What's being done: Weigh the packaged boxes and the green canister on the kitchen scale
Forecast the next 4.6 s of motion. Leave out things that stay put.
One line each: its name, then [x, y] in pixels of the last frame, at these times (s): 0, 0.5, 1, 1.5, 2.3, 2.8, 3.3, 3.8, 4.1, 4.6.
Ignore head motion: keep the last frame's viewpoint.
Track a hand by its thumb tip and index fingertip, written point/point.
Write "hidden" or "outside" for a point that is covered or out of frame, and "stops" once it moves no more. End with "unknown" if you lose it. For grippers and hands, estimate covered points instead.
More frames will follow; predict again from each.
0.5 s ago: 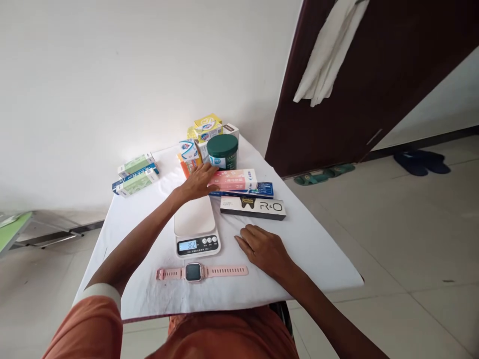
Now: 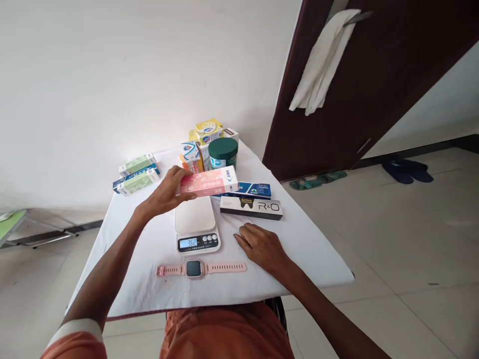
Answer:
pink toothpaste box: [208, 182] [193, 212] [190, 214] [195, 215] [143, 172] [139, 174] [133, 173] stops
blue toothpaste box: [245, 190] [245, 190] [245, 190] [245, 190] [245, 190] [245, 190] [245, 188] [246, 184] [232, 179] [190, 212]
left hand: [198, 195]/[196, 178] [184, 223]/[183, 205] [150, 207]/[154, 202] [189, 223]/[183, 198] [138, 179]/[137, 170] [144, 176]/[142, 165] [218, 191]/[228, 182] [222, 186]/[231, 178] [211, 184]/[218, 170] [170, 219]/[178, 205]

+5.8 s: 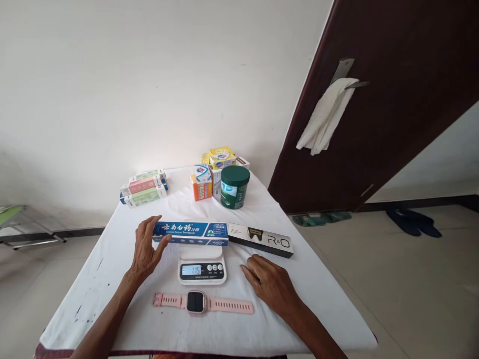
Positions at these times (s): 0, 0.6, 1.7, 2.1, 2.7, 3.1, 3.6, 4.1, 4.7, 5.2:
blue toothpaste box: [191, 232] [195, 234] [145, 205] stops
white and black R&O box: [260, 239] [260, 239] [260, 239] [262, 238] [227, 218] [198, 235] [196, 239] [195, 232] [148, 185] [150, 185]
left hand: [167, 235]/[162, 218] [198, 243]/[199, 224] [173, 202]/[171, 189] [251, 247]/[252, 229] [217, 229]/[222, 217] [191, 246]/[196, 228] [186, 243]/[186, 226] [189, 241]/[193, 227] [146, 195]/[147, 184] [155, 192]/[154, 181]
right hand: [246, 263]/[253, 277] [243, 266]/[252, 277] [245, 261]/[250, 274] [244, 262]/[247, 269] [245, 263]/[250, 274] [244, 263]/[253, 280] [235, 241]/[252, 253] [234, 239]/[246, 249] stops

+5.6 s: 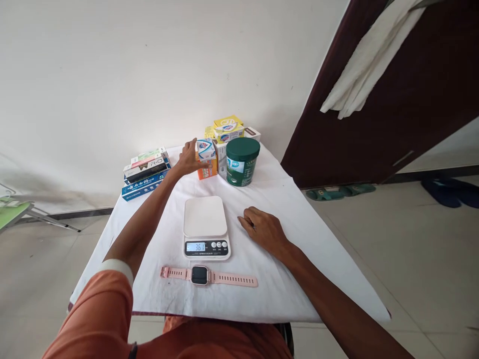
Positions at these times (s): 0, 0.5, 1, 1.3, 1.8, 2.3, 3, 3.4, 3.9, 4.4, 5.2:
white and blue soap box: [205, 149] [206, 150] [203, 209] [203, 216] [203, 216] [205, 217] [146, 159] stops
yellow and white soap box: [229, 131] [229, 131] [229, 131] [229, 131] [229, 131] [229, 131] [229, 131] [229, 131] [229, 129] [194, 162] [200, 215]
left hand: [212, 167]/[198, 138] [211, 164]/[204, 142] [211, 236]/[204, 193] [206, 243]/[199, 194] [205, 233]/[195, 200] [214, 241]/[211, 200] [154, 161]/[143, 154] [186, 143]/[176, 126] [234, 134]/[227, 125] [200, 171]/[192, 158] [163, 205]/[164, 199]

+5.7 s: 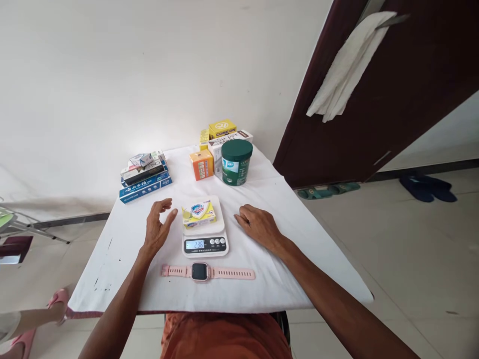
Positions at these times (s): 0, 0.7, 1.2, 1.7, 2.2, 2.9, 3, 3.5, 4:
yellow and white soap box: [198, 212] [199, 214] [128, 175] [133, 168] [134, 164] stops
green canister: [236, 162] [236, 162] [236, 162] [236, 162] [236, 162] [239, 159] [239, 155] [200, 190] [193, 195]
left hand: [174, 208]/[172, 200] [200, 226]/[197, 206] [130, 185]/[125, 170] [128, 174]/[133, 162] [145, 164]/[144, 143] [249, 158]/[237, 132] [249, 155]/[238, 126] [209, 194]/[197, 155] [202, 207]/[183, 162]

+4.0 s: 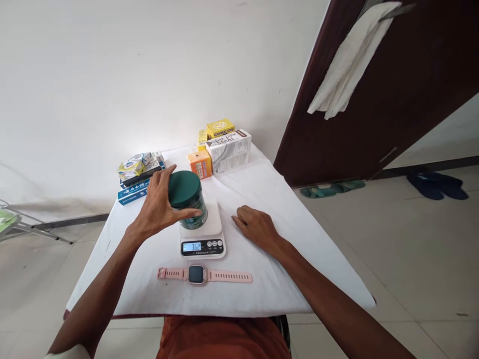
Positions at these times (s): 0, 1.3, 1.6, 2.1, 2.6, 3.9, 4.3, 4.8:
green canister: [188, 199] [181, 201] [186, 201] [126, 197] stops
orange box: [200, 165] [200, 165] [200, 165] [200, 165] [200, 165] [194, 196] [194, 207] [197, 208]
left hand: [197, 211]/[178, 166] [188, 219]/[155, 184] [201, 213]/[170, 187] [142, 200]/[115, 193] [136, 197]/[99, 193] [193, 202]/[189, 182] [194, 214]/[192, 186] [161, 210]/[171, 212]
right hand: [236, 216]/[241, 225] [229, 207]/[238, 214] [218, 202]/[229, 209] [221, 204]/[230, 208] stops

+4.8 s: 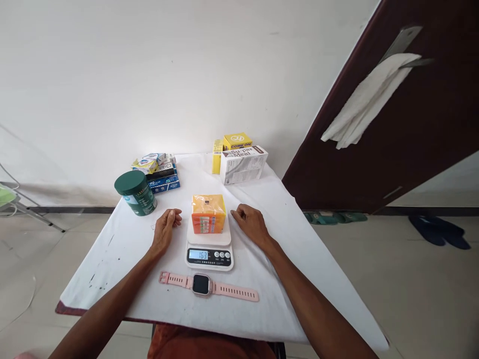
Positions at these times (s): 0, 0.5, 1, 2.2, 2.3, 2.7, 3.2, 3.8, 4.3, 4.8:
orange box: [209, 213] [209, 213] [207, 210] [160, 186] stops
white Super Meal box: [243, 165] [243, 165] [243, 165] [239, 164] [240, 164] [243, 170] [222, 198] [211, 212] [211, 212] [205, 206]
left hand: [173, 210]/[181, 214] [174, 211]/[180, 215] [175, 212]/[184, 221] [177, 210]/[183, 225] [177, 209]/[182, 225] [175, 209]/[182, 224] [168, 207]/[177, 220] [164, 205]/[173, 215] [200, 221]/[189, 175] [199, 216]/[201, 186]
right hand: [234, 212]/[241, 218] [236, 202]/[238, 205] [203, 212]/[206, 196] [236, 172]/[227, 153] [237, 170]/[229, 154] [230, 177]/[233, 156] [200, 205]/[196, 174] [195, 191]/[200, 167] [243, 207]/[242, 215] [241, 210]/[243, 218]

